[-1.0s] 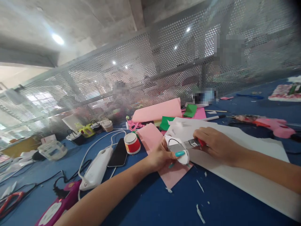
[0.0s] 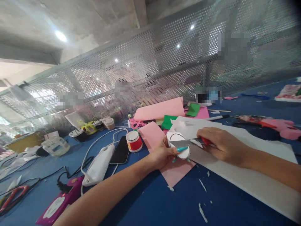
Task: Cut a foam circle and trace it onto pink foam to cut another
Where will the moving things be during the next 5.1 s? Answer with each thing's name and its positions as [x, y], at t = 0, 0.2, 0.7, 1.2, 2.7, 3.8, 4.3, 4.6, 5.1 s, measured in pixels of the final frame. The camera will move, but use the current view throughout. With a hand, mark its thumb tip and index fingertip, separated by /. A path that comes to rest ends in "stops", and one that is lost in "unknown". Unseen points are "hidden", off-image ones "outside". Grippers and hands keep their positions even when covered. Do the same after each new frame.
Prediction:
white foam circle with black outline: [179, 145] [179, 145] [183, 153] [183, 153] [170, 133] [174, 140] [174, 141] [176, 143] [181, 146]
red utility knife: [199, 142] [200, 142] [200, 147] [198, 146] [188, 133] [193, 139] stops
left hand: [182, 151]/[179, 140] [183, 150]/[180, 141] [188, 163]/[183, 147] [188, 161]/[183, 147] [172, 136]/[170, 128] [178, 147]/[175, 126] [179, 148]/[175, 127] [182, 151]/[179, 134] [185, 153]/[183, 140]
right hand: [201, 144]/[202, 145] [202, 144]/[202, 144] [199, 149]/[204, 150] [200, 147]/[203, 149] [190, 135]/[187, 135] [192, 138]/[191, 139] stops

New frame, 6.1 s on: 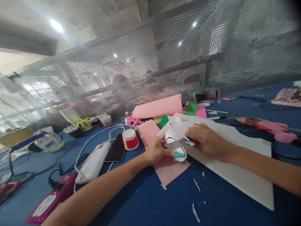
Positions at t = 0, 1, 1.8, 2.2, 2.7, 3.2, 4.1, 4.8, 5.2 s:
white foam circle with black outline: [176, 148] [174, 146] [175, 148] [178, 151] [180, 153] [178, 155] [181, 159] [170, 139] [173, 144]
left hand: [179, 155]/[177, 142] [177, 155]/[177, 139] [179, 156]/[180, 140] [180, 160]/[179, 144] [181, 162]/[181, 145] [179, 163]/[182, 147] [183, 167]/[180, 153] [172, 147]/[174, 144] [175, 151]/[176, 149]

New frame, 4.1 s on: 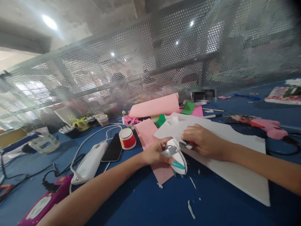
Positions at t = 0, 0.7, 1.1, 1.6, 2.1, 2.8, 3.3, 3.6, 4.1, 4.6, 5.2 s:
white foam circle with black outline: [177, 158] [167, 138] [169, 143] [174, 145] [166, 147] [170, 144] [179, 152] [174, 143] [168, 136] [167, 137] [170, 142]
red utility knife: [186, 144] [185, 135] [185, 137] [186, 138] [185, 136] [185, 136] [185, 136] [187, 131] [186, 133] [186, 135] [186, 139]
left hand: [179, 166]/[176, 152] [168, 146]/[170, 143] [171, 150]/[172, 148] [178, 152]/[178, 143] [166, 152]/[169, 150] [175, 150]/[176, 142] [182, 160]/[180, 146] [178, 151]/[176, 138] [171, 141]/[170, 133] [169, 143]/[171, 141] [174, 150]/[173, 142]
right hand: [186, 144]/[187, 146] [185, 135]/[186, 136] [187, 137]/[188, 140] [187, 138]/[187, 140] [186, 136]/[188, 138] [187, 136]/[188, 138] [189, 139]/[186, 140] [185, 132]/[185, 132] [184, 134]/[186, 136] [192, 138]/[186, 137] [187, 140]/[189, 142]

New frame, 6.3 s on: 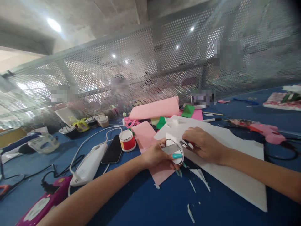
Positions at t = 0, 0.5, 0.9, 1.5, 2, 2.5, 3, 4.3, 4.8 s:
white foam circle with black outline: [174, 150] [171, 151] [176, 154] [175, 154] [179, 159] [171, 142] [169, 141] [172, 145] [172, 149]
red utility knife: [186, 144] [186, 143] [186, 145] [187, 143] [185, 141] [188, 133] [185, 138] [186, 141] [187, 144]
left hand: [179, 157]/[176, 149] [172, 158]/[179, 150] [177, 161]/[179, 152] [178, 161]/[179, 161] [182, 166]/[185, 158] [171, 144]/[172, 140] [172, 148]/[173, 142] [176, 151]/[174, 143] [174, 156]/[174, 148]
right hand: [186, 144]/[188, 147] [185, 142]/[190, 146] [185, 144]/[188, 147] [183, 143]/[189, 147] [184, 141]/[187, 144] [189, 135]/[187, 137] [191, 141]/[186, 142] [188, 142]/[188, 144] [186, 143]/[190, 147]

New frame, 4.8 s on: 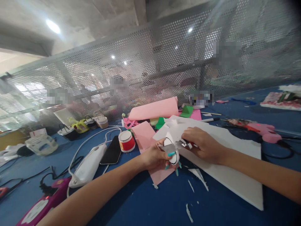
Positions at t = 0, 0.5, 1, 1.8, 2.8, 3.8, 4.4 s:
white foam circle with black outline: [171, 149] [176, 151] [171, 152] [178, 153] [179, 157] [169, 145] [173, 150]
left hand: [173, 156]/[173, 148] [180, 156]/[177, 150] [173, 158]/[177, 151] [183, 158]/[180, 156] [182, 164]/[184, 155] [172, 151]/[173, 144] [176, 156]/[175, 147]

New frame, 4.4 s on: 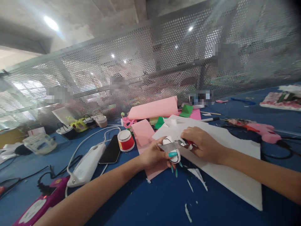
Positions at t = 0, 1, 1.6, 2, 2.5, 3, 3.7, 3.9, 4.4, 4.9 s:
white foam circle with black outline: [171, 150] [177, 157] [170, 148] [170, 147] [173, 151] [172, 152] [176, 153] [171, 143] [170, 143] [168, 140]
red utility knife: [185, 144] [184, 143] [186, 140] [187, 140] [187, 143] [185, 142] [187, 139] [186, 138] [185, 138] [187, 136]
left hand: [174, 156]/[174, 147] [179, 162]/[179, 159] [172, 153]/[175, 144] [172, 152]/[173, 141] [173, 156]/[175, 145] [174, 157]/[173, 149] [178, 157]/[178, 151] [173, 147]/[174, 140] [175, 150]/[174, 137] [172, 146]/[171, 134]

